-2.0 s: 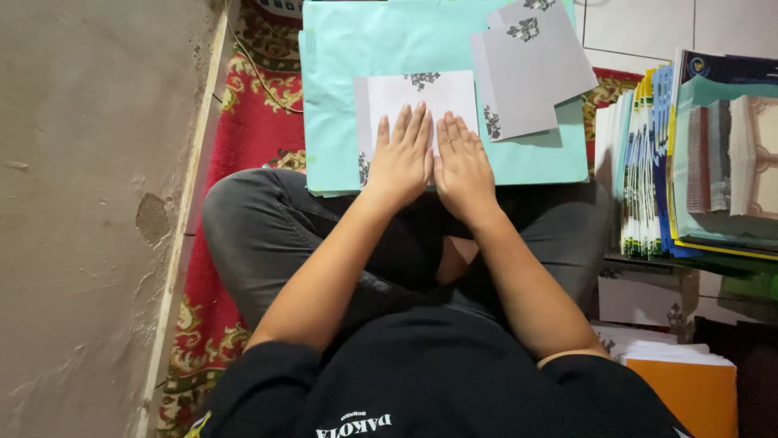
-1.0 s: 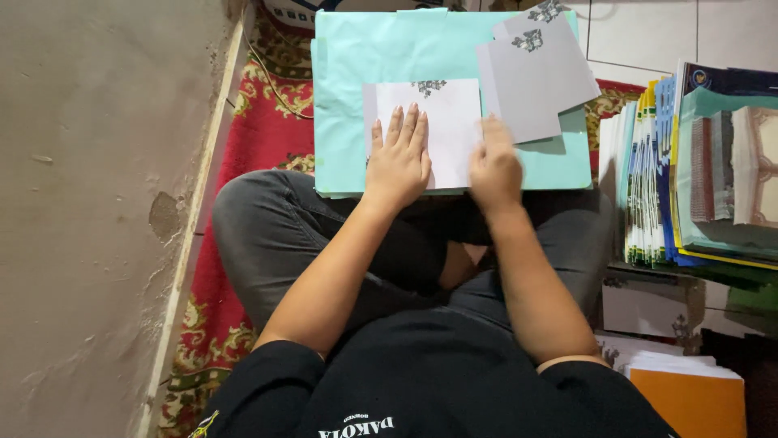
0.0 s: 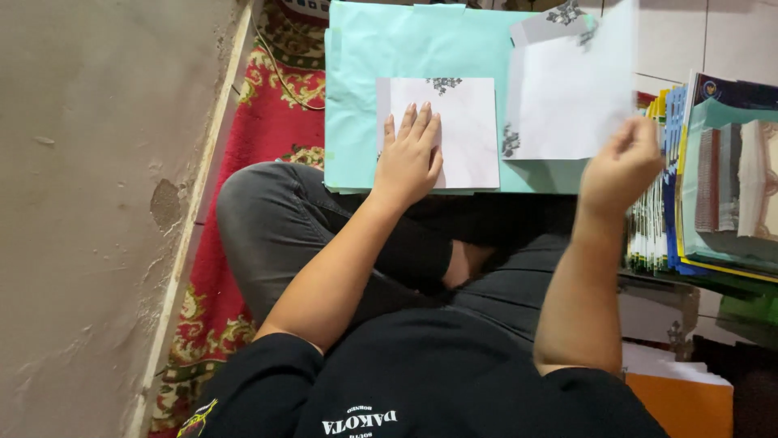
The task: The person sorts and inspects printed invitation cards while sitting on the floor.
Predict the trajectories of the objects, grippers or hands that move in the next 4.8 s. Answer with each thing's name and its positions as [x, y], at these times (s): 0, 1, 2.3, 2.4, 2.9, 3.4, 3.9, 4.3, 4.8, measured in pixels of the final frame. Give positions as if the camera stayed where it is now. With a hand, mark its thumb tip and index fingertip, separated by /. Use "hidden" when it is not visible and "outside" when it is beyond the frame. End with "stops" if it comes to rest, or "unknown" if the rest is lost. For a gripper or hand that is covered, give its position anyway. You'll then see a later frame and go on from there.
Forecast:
grey floral invitation card: [571, 88] [447, 126] [442, 128] stops
left hand: [438, 152]/[437, 115] [413, 136]/[391, 99] [416, 141]/[390, 103] [417, 141]/[391, 103] [418, 141]/[393, 103] [425, 144]/[396, 103] [424, 144]/[399, 104] [420, 139]/[400, 102] [413, 140]/[399, 103]
right hand: [636, 127]/[620, 134] [494, 167]/[512, 126] [497, 166]/[515, 132] [492, 166]/[510, 129] [474, 173]/[483, 144] [446, 143]/[437, 110] [450, 133]/[444, 100] [450, 165]/[444, 130] [451, 115]/[445, 75]

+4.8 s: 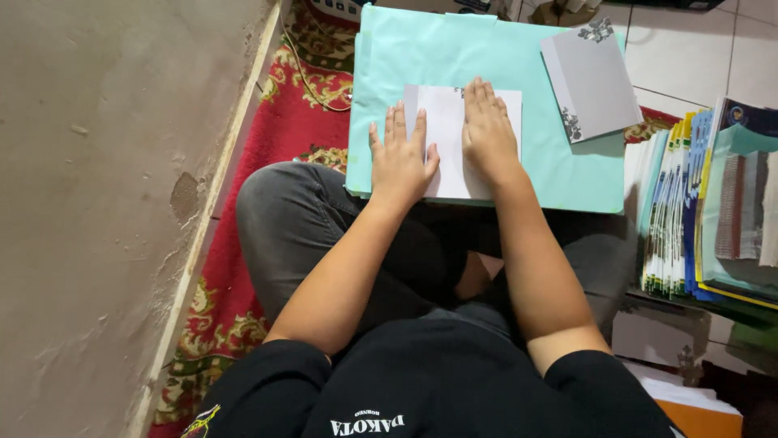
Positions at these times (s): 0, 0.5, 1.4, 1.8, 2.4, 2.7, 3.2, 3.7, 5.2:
left hand: [434, 148]/[423, 111] [434, 148]/[423, 112] [476, 120]/[475, 86] [464, 168]/[470, 133] [448, 157]/[448, 121] [450, 155]/[448, 119] [450, 155]/[446, 117] [473, 111]/[471, 78] [474, 113]/[473, 81]
right hand: [473, 125]/[470, 85] [467, 170]/[458, 136] [487, 150]/[495, 116] [485, 150]/[491, 117] [481, 133]/[471, 95] [477, 167]/[473, 133] [472, 123]/[480, 87] [483, 158]/[492, 125] [483, 156]/[496, 121]

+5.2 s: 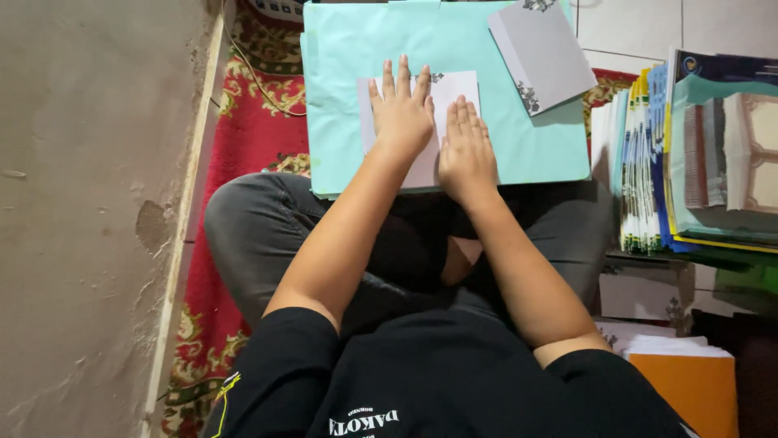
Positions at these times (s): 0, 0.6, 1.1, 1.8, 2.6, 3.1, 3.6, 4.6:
grey floral invitation card: [542, 55] [542, 55] [542, 55] [542, 55] [533, 51] [532, 56] [520, 52] [425, 125]
left hand: [430, 98]/[424, 66] [435, 118]/[433, 85] [435, 165]/[432, 127] [427, 166]/[430, 129] [418, 162]/[425, 128] [417, 159]/[424, 129] [409, 149]/[419, 121] [399, 138]/[373, 106]
right hand: [446, 140]/[453, 103] [445, 143]/[451, 107] [445, 143]/[450, 108] [446, 142]/[449, 107] [526, 91]/[573, 60] [573, 69]/[582, 62] [531, 103]/[546, 94] [472, 163]/[495, 116]

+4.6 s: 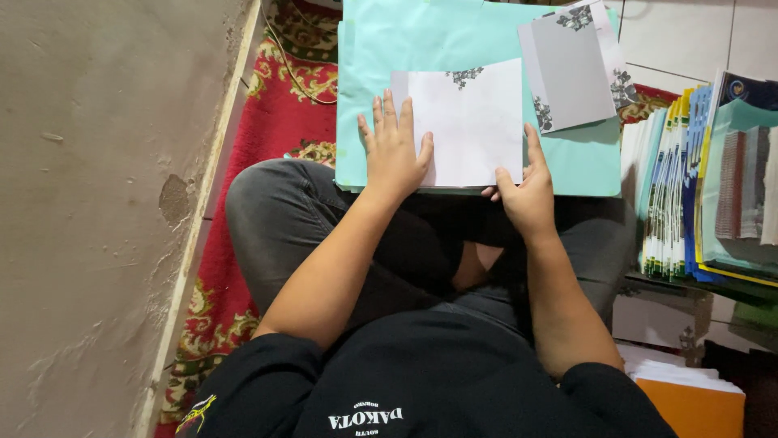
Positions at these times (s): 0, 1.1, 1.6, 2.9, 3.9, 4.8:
left hand: [430, 137]/[407, 102] [426, 140]/[413, 102] [440, 140]/[417, 100] [446, 146]/[416, 103] [474, 153]/[472, 113] [457, 128]/[457, 90]
right hand: [504, 169]/[533, 124] [489, 167]/[502, 136] [465, 154]/[460, 120] [465, 112]/[451, 76] [477, 126]/[469, 90] [477, 128]/[483, 89]

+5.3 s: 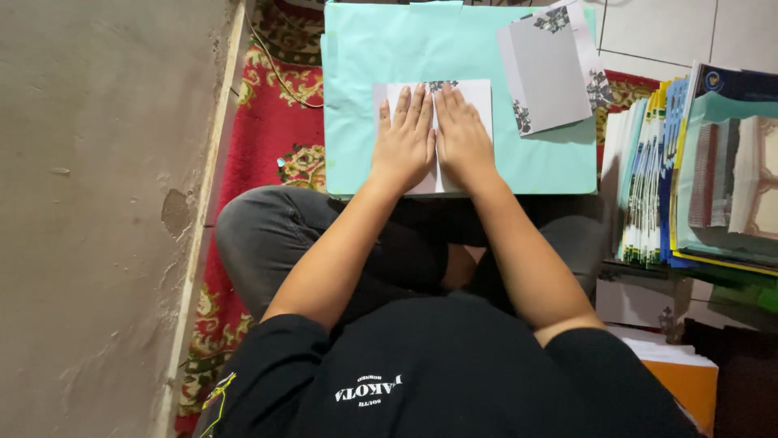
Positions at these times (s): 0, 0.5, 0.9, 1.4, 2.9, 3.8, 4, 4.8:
grey floral invitation card: [545, 72] [545, 72] [545, 72] [545, 72] [545, 72] [527, 73] [526, 73] [489, 130]
mint green covered board: [461, 100] [461, 100] [461, 100] [460, 98] [442, 110] stops
left hand: [434, 131]/[429, 94] [444, 107]/[445, 72] [440, 135]/[439, 100] [344, 147]/[312, 119] [420, 159]/[410, 122] [419, 159]/[407, 120] [417, 159]/[406, 121] [358, 145]/[358, 116]
right hand: [438, 130]/[437, 93] [446, 180]/[445, 145] [448, 122]/[452, 85] [569, 165]/[600, 135] [431, 163]/[419, 130] [503, 116]/[553, 80] [510, 105]/[553, 77] [529, 160]/[531, 134]

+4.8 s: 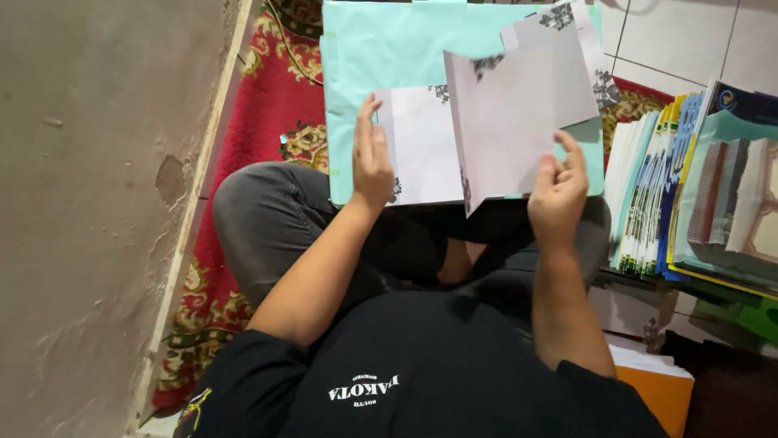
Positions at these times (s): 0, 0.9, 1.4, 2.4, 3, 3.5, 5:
grey floral invitation card: [511, 127] [444, 140] stops
left hand: [376, 130]/[378, 99] [421, 149]/[398, 109] [420, 148]/[397, 107] [422, 148]/[393, 104] [424, 149]/[392, 105] [425, 149]/[393, 105] [455, 157]/[454, 119]
right hand: [549, 161]/[555, 134] [511, 165]/[512, 137] [509, 166]/[509, 138] [448, 132]/[442, 98] [427, 134]/[439, 91] [428, 142]/[440, 100] [468, 135]/[482, 100]

